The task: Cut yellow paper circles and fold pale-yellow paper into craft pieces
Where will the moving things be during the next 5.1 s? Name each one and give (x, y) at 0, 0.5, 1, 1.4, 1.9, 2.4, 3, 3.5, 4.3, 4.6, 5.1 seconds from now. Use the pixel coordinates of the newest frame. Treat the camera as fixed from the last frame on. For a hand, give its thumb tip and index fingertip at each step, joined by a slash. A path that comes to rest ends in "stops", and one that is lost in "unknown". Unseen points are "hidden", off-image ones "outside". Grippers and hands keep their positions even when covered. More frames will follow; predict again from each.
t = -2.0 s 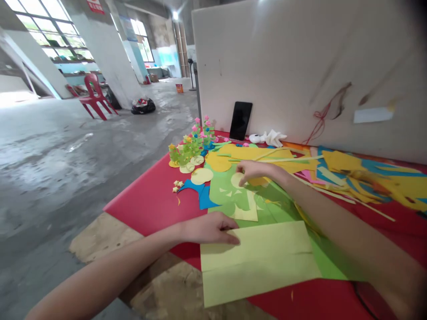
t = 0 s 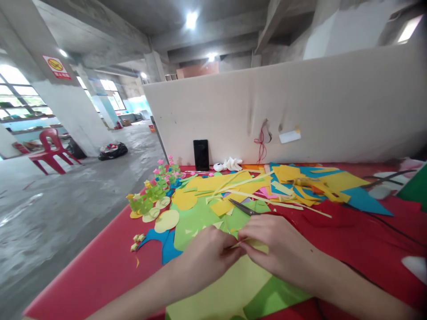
pale-yellow paper sheet: (223, 286) (237, 277) (243, 248) (234, 279) (240, 272) (247, 240) (245, 226) (243, 229) (232, 206) (245, 228) (254, 240)
left hand: (237, 248)/(229, 266) (242, 250)/(217, 264) (234, 238)/(206, 252) (239, 250)/(223, 269) (236, 253)/(231, 270) (239, 244)/(227, 248) (230, 229)/(229, 226) (234, 239)/(242, 229) (217, 211)/(224, 209) (230, 230)/(240, 227) (223, 222)/(230, 225)
right hand: (244, 241)/(241, 249) (254, 237)/(248, 245) unknown

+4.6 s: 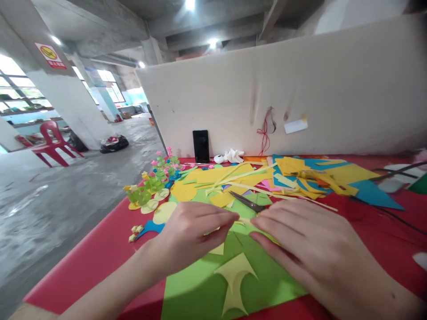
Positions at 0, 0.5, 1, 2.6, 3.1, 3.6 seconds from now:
pale-yellow paper sheet: (246, 222) (256, 235) (279, 225) (265, 242) (288, 227) hidden
left hand: (229, 224)/(240, 221) (221, 215)/(229, 218) (204, 195)/(210, 197) (223, 219)/(229, 219) (207, 197)/(212, 198) (222, 196)/(229, 187)
right hand: (269, 224)/(255, 225) (288, 234)/(266, 240) (300, 208)/(296, 213) (277, 228)/(279, 249) unknown

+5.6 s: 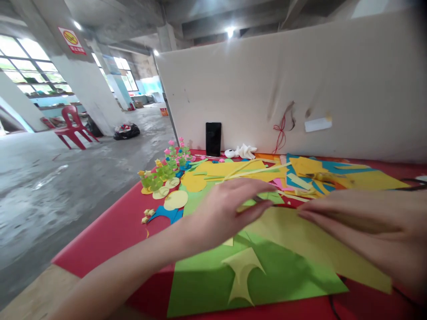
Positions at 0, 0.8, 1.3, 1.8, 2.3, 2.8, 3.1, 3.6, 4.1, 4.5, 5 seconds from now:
pale-yellow paper sheet: (304, 236) (305, 216) (308, 212) (281, 227) (275, 221) (252, 174) (245, 185) (256, 187) (270, 201) (273, 209) (278, 249)
left hand: (268, 203)/(277, 193) (235, 189)/(238, 192) (249, 189)/(250, 183) (259, 212)/(258, 217) (249, 205)/(251, 209) (222, 164)/(227, 165) (226, 160)/(230, 154) (227, 160)/(231, 153) (257, 201)/(257, 165) (241, 174)/(245, 182) (246, 189)/(262, 176)

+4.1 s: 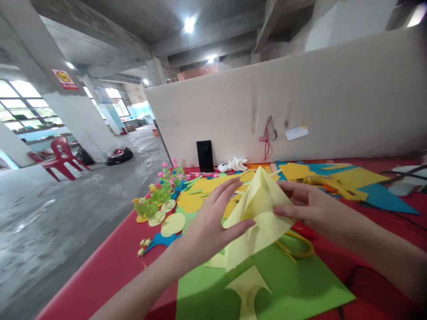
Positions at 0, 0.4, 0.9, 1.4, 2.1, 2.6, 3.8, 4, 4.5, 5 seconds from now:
pale-yellow paper sheet: (259, 218) (262, 226) (271, 268) (276, 279) (243, 290) (259, 306) (263, 266) (270, 268) (287, 245) (281, 256)
left hand: (247, 219)/(243, 184) (229, 195)/(235, 200) (235, 209)/(247, 195) (280, 263)/(267, 208) (267, 253)/(279, 247) (267, 255)/(263, 273) (253, 240)/(251, 252) (256, 245)/(260, 254) (248, 228)/(249, 240) (253, 236)/(267, 230)
right hand: (272, 212)/(258, 186) (298, 214)/(275, 189) (273, 215)/(262, 217) (270, 240)/(260, 239) (286, 243)/(284, 230) (269, 249)/(270, 253) (274, 233)/(269, 226) (267, 235)/(271, 243) (287, 218)/(293, 225) (268, 233)/(270, 241)

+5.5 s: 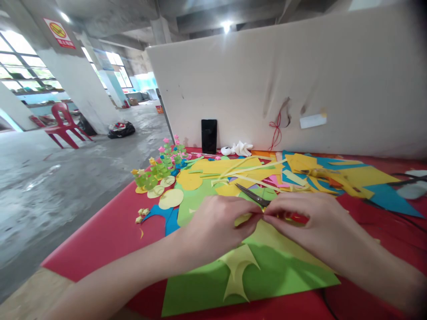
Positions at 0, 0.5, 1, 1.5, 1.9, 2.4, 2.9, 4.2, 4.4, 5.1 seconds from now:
pale-yellow paper sheet: (280, 240) (300, 239) (285, 243) (298, 245) (302, 223) (270, 225) (269, 216) (254, 183) (260, 213) (266, 203)
left hand: (254, 217)/(261, 219) (232, 190)/(236, 193) (260, 214)/(263, 211) (246, 209)/(250, 214) (231, 178)/(234, 178) (252, 212)/(256, 217) (251, 206)/(253, 211) (230, 178)/(231, 183) (250, 201)/(251, 206) (243, 194)/(244, 201)
right hand: (267, 213)/(266, 221) (290, 205)/(289, 218) (277, 213)/(279, 225) (282, 212)/(280, 224) (300, 197)/(298, 206) (267, 205)/(267, 210) (284, 199)/(282, 200) (337, 153)/(335, 155) (284, 187)/(281, 179) (292, 186)/(295, 191)

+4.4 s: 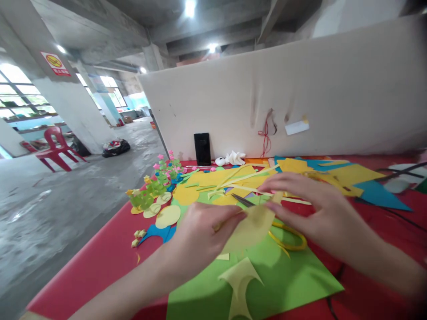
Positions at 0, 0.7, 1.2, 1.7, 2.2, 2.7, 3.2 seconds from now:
pale-yellow paper sheet: (250, 227) (255, 215) (241, 193) (245, 187) (267, 201) (243, 199) (254, 200)
left hand: (240, 215)/(243, 220) (232, 210)/(235, 216) (212, 192)/(218, 196) (203, 170)/(206, 165) (254, 233)/(256, 189) (228, 192)/(225, 215) (231, 187)/(246, 199)
right hand: (270, 199)/(266, 191) (277, 197)/(280, 201) (307, 167)/(311, 170) (293, 168)/(280, 162) (277, 188)/(264, 164) (273, 184)/(268, 166) (280, 183)/(279, 182)

